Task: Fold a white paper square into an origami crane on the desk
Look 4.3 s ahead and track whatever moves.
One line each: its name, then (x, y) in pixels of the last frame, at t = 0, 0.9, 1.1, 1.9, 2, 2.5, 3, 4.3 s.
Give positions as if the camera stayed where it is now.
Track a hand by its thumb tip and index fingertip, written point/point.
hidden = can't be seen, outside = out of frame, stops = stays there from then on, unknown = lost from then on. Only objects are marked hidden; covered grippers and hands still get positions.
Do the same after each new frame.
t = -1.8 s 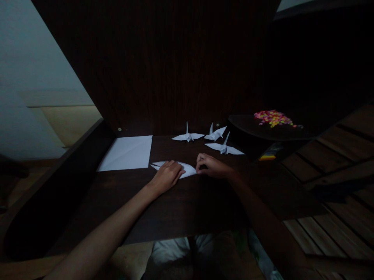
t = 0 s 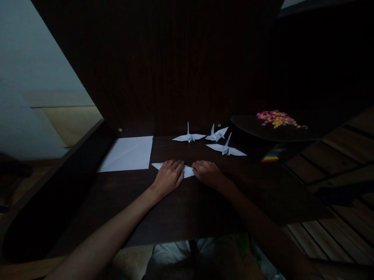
left hand: (184, 172)/(185, 163) (182, 171)/(180, 160) (182, 171)/(182, 160) (184, 173)/(187, 164) (185, 174)/(187, 165) (185, 175)/(187, 165) (185, 175)/(187, 166) (184, 183)/(190, 171)

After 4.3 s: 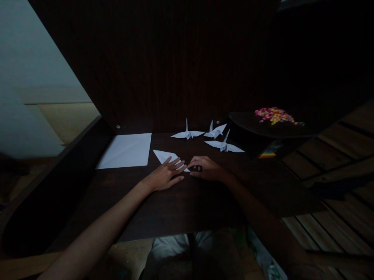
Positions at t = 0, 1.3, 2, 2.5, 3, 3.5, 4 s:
white folded paper (unfinished crane): (171, 161) (171, 162) (170, 161) (170, 161) (171, 162) (174, 164) (182, 173)
right hand: (191, 174)/(186, 170) (193, 173)/(191, 171) (192, 171)/(190, 171) (192, 172)/(191, 171) (188, 171)/(186, 173) (186, 168)/(183, 164) (185, 164)/(185, 165)

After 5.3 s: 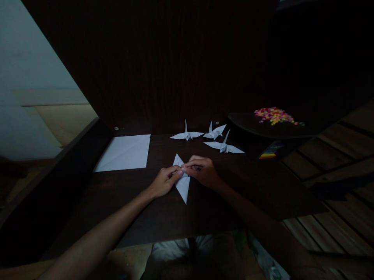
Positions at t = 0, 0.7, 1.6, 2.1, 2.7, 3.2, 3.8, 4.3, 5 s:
left hand: (183, 173)/(185, 175) (184, 173)/(186, 175) (183, 177)/(190, 170) (177, 181)/(181, 157) (175, 185)/(178, 160) (178, 181)/(180, 165) (182, 187)/(180, 164) (184, 194)/(183, 163) (182, 199)/(188, 174)
right hand: (183, 169)/(182, 170) (183, 170)/(184, 169) (182, 174)/(185, 177) (188, 166)/(184, 165) (186, 175)/(182, 173) (184, 179)/(178, 173) (184, 179)/(178, 172) (184, 171)/(178, 160) (187, 164)/(179, 156)

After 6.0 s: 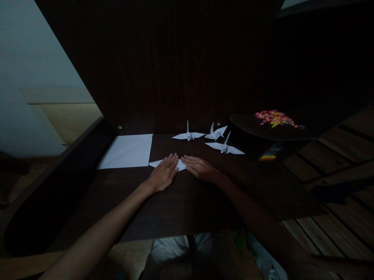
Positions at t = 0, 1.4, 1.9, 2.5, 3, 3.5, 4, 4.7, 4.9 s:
white folded paper (unfinished crane): (174, 164) (171, 164) (172, 163) (176, 165) (179, 164) (184, 162) (183, 169) stops
left hand: (178, 169)/(179, 159) (176, 170)/(172, 157) (176, 171)/(170, 158) (176, 176)/(174, 162) (173, 170)/(175, 161) (177, 164)/(178, 171) (177, 164)/(177, 168) (174, 164)/(175, 166) (179, 166)/(179, 168)
right hand: (187, 168)/(180, 161) (179, 170)/(176, 158) (178, 170)/(176, 158) (184, 170)/(181, 161) (185, 165)/(184, 162) (195, 154)/(197, 141) (186, 164)/(184, 162) stops

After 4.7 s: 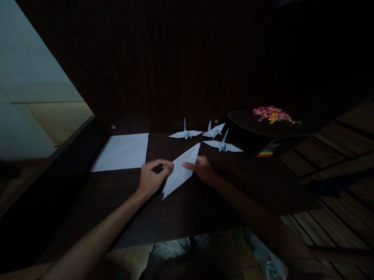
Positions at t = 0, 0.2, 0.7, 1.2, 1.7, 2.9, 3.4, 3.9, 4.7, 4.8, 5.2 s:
white folded paper (unfinished crane): (181, 170) (182, 169) (186, 172) (186, 175) (189, 177) (181, 156) (180, 158) (180, 162) (180, 167) stops
left hand: (172, 165)/(173, 167) (177, 167)/(177, 168) (183, 174)/(180, 179) (182, 174)/(180, 181) (186, 176)/(183, 180) (185, 171)/(186, 173) (187, 176)/(185, 176) (180, 165)/(181, 171) (176, 166)/(174, 170) stops
right hand: (182, 165)/(181, 164) (183, 163)/(182, 162) (186, 159)/(182, 157) (189, 152)/(185, 156) (191, 150)/(186, 156) (186, 156)/(187, 159) (186, 156)/(185, 160) (184, 158)/(185, 162) (179, 165)/(179, 166) (179, 166)/(179, 167) (178, 168)/(180, 170)

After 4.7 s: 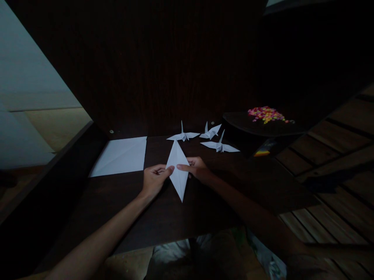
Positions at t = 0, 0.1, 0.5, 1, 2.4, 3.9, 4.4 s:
white folded paper (unfinished crane): (178, 169) (179, 169) (178, 169) (179, 170) (184, 156) (176, 176) (175, 175)
left hand: (174, 168)/(172, 172) (174, 168)/(173, 172) (175, 167)/(172, 170) (176, 170)/(176, 170) (168, 169)/(172, 162) (183, 193)/(179, 181) (180, 190)/(169, 181)
right hand: (177, 167)/(177, 167) (177, 168)/(177, 169) (176, 170)/(178, 171) (176, 171)/(180, 173) (207, 143)/(199, 148) (182, 185)/(187, 183) (183, 186)/(186, 184)

